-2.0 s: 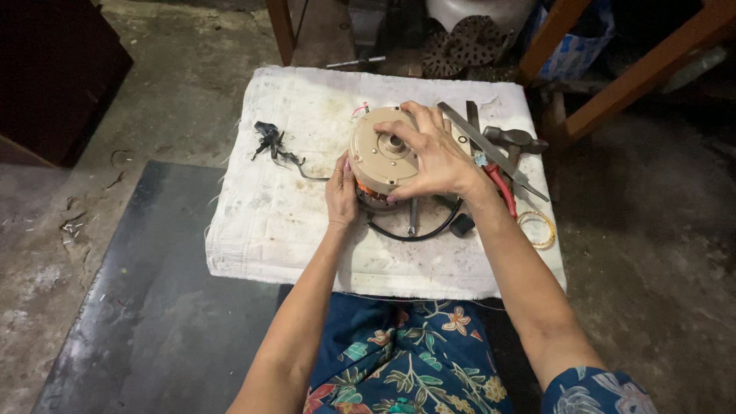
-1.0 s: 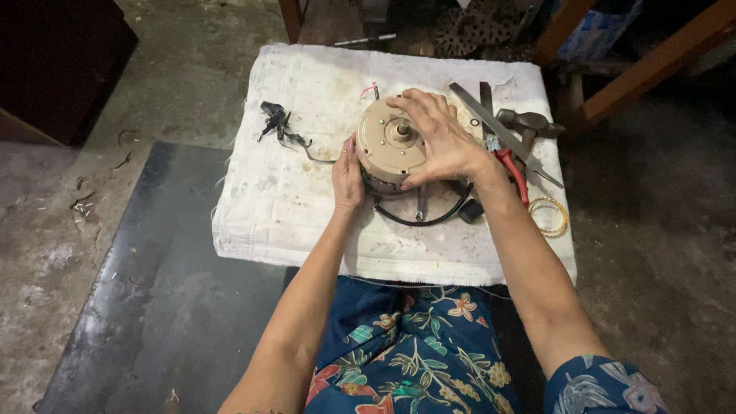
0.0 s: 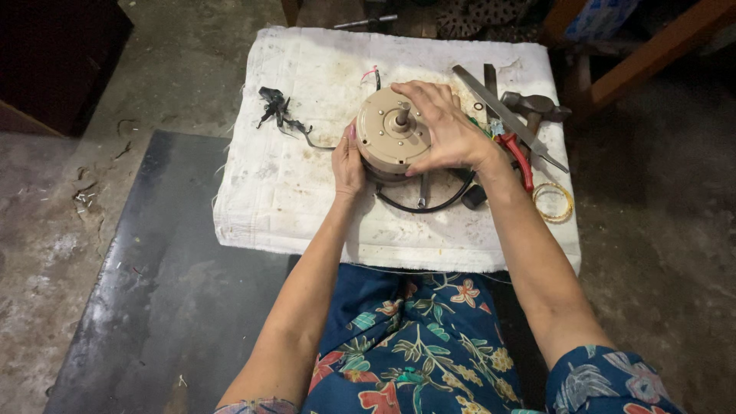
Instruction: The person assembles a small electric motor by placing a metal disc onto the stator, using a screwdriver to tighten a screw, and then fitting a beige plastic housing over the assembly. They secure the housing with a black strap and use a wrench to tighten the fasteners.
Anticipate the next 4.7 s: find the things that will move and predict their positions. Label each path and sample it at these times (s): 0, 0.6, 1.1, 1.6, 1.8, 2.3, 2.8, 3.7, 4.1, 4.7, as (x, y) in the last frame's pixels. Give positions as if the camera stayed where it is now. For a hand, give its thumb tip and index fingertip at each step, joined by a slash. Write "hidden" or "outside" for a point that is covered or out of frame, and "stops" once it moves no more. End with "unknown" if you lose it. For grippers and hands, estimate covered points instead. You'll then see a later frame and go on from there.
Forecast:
beige round motor housing cover: (394, 128) (395, 128) (396, 130) (396, 129) (396, 129) (395, 130) (400, 122) (407, 111) stops
right hand: (411, 177)/(395, 88) (406, 175)/(394, 88) (394, 175)/(398, 87) (382, 165)/(412, 86) (379, 167)/(413, 87) (386, 169)/(408, 84) (387, 164)/(416, 78) (396, 154)/(425, 62) (397, 148)/(422, 56) (394, 148)/(418, 59)

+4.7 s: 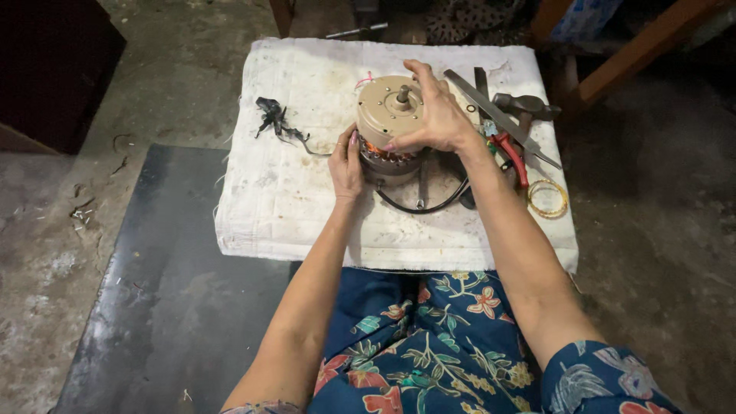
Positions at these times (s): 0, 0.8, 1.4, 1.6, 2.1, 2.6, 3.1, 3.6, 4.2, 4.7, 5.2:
beige round motor housing cover: (396, 112) (391, 111) (392, 117) (392, 119) (397, 120) (394, 122) (396, 124) (396, 124) (396, 126) (395, 128) (386, 122)
left hand: (353, 138)/(356, 125) (347, 132)/(355, 135) (347, 134)/(355, 135) (347, 134)/(353, 133) (347, 135)/(354, 128) (352, 140)/(355, 129) (355, 141)/(355, 129) (355, 141)/(355, 130) (354, 139)/(355, 128) (348, 139)/(352, 127) (391, 163)/(344, 101)
right hand: (389, 149)/(409, 62) (386, 148)/(407, 61) (398, 160)/(399, 71) (397, 163)/(400, 74) (400, 164)/(404, 75) (387, 161)/(413, 80) (388, 162)/(411, 80) (385, 160)/(414, 80) (402, 156)/(422, 83) (433, 139)/(446, 114) (424, 140)/(430, 114)

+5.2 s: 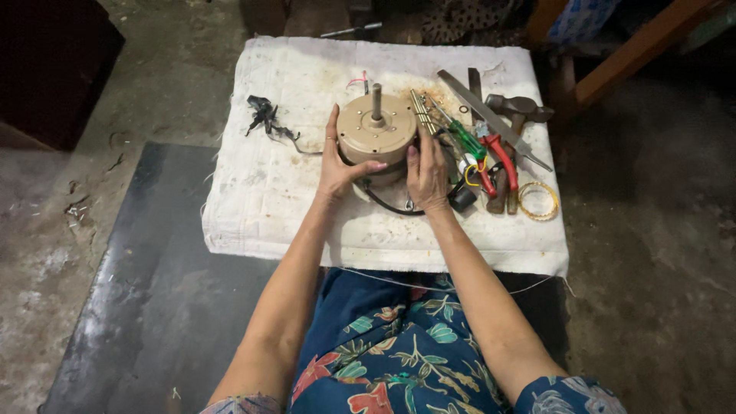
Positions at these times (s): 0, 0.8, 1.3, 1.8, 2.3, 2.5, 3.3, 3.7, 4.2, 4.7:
beige round motor housing cover: (376, 128) (375, 127) (374, 125) (375, 124) (372, 101) (373, 96) (355, 18) (329, 63) (356, 64) (366, 72)
left hand: (381, 170)/(335, 107) (394, 163)/(335, 87) (391, 162)/(334, 93) (391, 158)/(332, 92) (390, 140)/(329, 71) (388, 135)/(328, 64) (369, 77)/outside (321, 97)/(288, 53) (338, 99)/(328, 55) (346, 107)/(337, 56)
right hand: (413, 146)/(420, 120) (420, 157)/(419, 127) (419, 152)/(419, 117) (420, 153)/(422, 118) (422, 150)/(440, 117) (421, 150)/(437, 122) (422, 151)/(420, 136) (418, 159)/(413, 147) (416, 161)/(411, 141) (426, 162)/(421, 156)

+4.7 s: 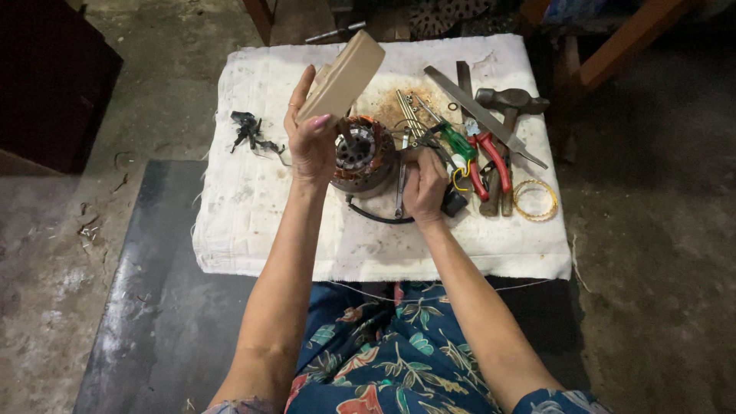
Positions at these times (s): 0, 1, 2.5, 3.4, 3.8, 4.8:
beige round motor housing cover: (340, 80) (316, 100) (352, 110) (355, 99) stops
left hand: (322, 118)/(313, 65) (336, 135)/(259, 91) (358, 169)/(291, 64) (348, 158)/(307, 51) (346, 150)/(311, 52) (355, 156)/(313, 66)
right hand: (414, 167)/(409, 161) (407, 180)/(405, 177) (406, 112)/(399, 89) (406, 111)/(403, 86) (406, 108)/(404, 84) (401, 106)/(399, 85)

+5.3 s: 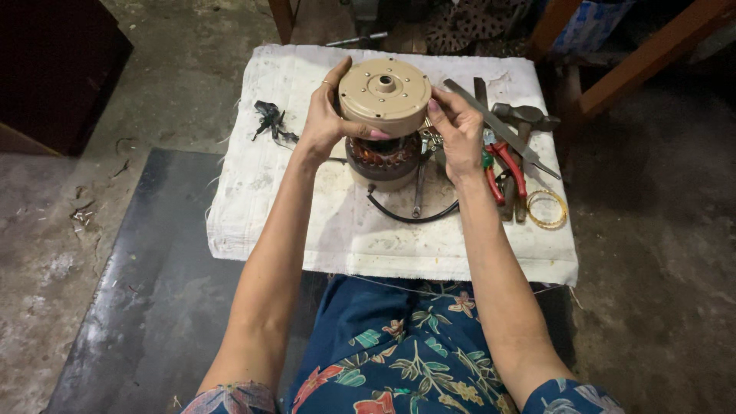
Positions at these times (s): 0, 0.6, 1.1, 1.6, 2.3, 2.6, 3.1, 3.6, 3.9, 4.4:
beige round motor housing cover: (385, 95) (383, 99) (382, 104) (383, 108) (382, 111) (382, 116) (381, 120) stops
left hand: (376, 139)/(351, 60) (376, 144)/(349, 66) (375, 151)/(349, 72) (376, 150)/(348, 76) (370, 144)/(346, 81) (298, 102)/(339, 80) (310, 104)/(342, 85) (310, 105)/(346, 90) (299, 105)/(338, 86) (296, 106)/(333, 84)
right hand: (430, 102)/(427, 87) (428, 107)/(427, 91) (426, 112)/(427, 98) (426, 113)/(426, 100) (424, 116)/(425, 103) (423, 120)/(424, 107) (418, 126)/(422, 113) (417, 130)/(421, 120) stops

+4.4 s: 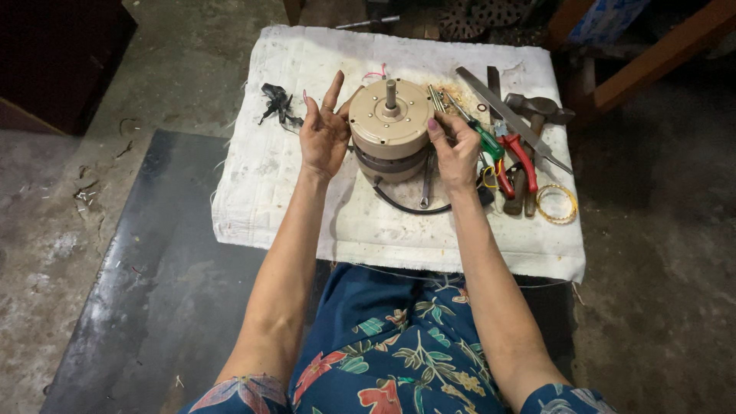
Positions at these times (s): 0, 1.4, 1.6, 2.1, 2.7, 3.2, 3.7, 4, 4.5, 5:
left hand: (303, 96)/(341, 74) (315, 99)/(351, 80) (311, 99)/(350, 80) (304, 102)/(342, 79) (312, 91)/(351, 73) (323, 90)/(353, 70) (331, 126)/(348, 112) (389, 178)/(332, 116) (404, 177)/(330, 114) (407, 181)/(335, 113)
right hand: (429, 121)/(431, 113) (424, 123)/(428, 115) (425, 122)/(429, 115) (426, 125)/(429, 118) (425, 131)/(432, 121) (412, 145)/(430, 127) (391, 167)/(433, 100) (394, 160)/(432, 90) (398, 161)/(428, 98) (390, 163)/(426, 107)

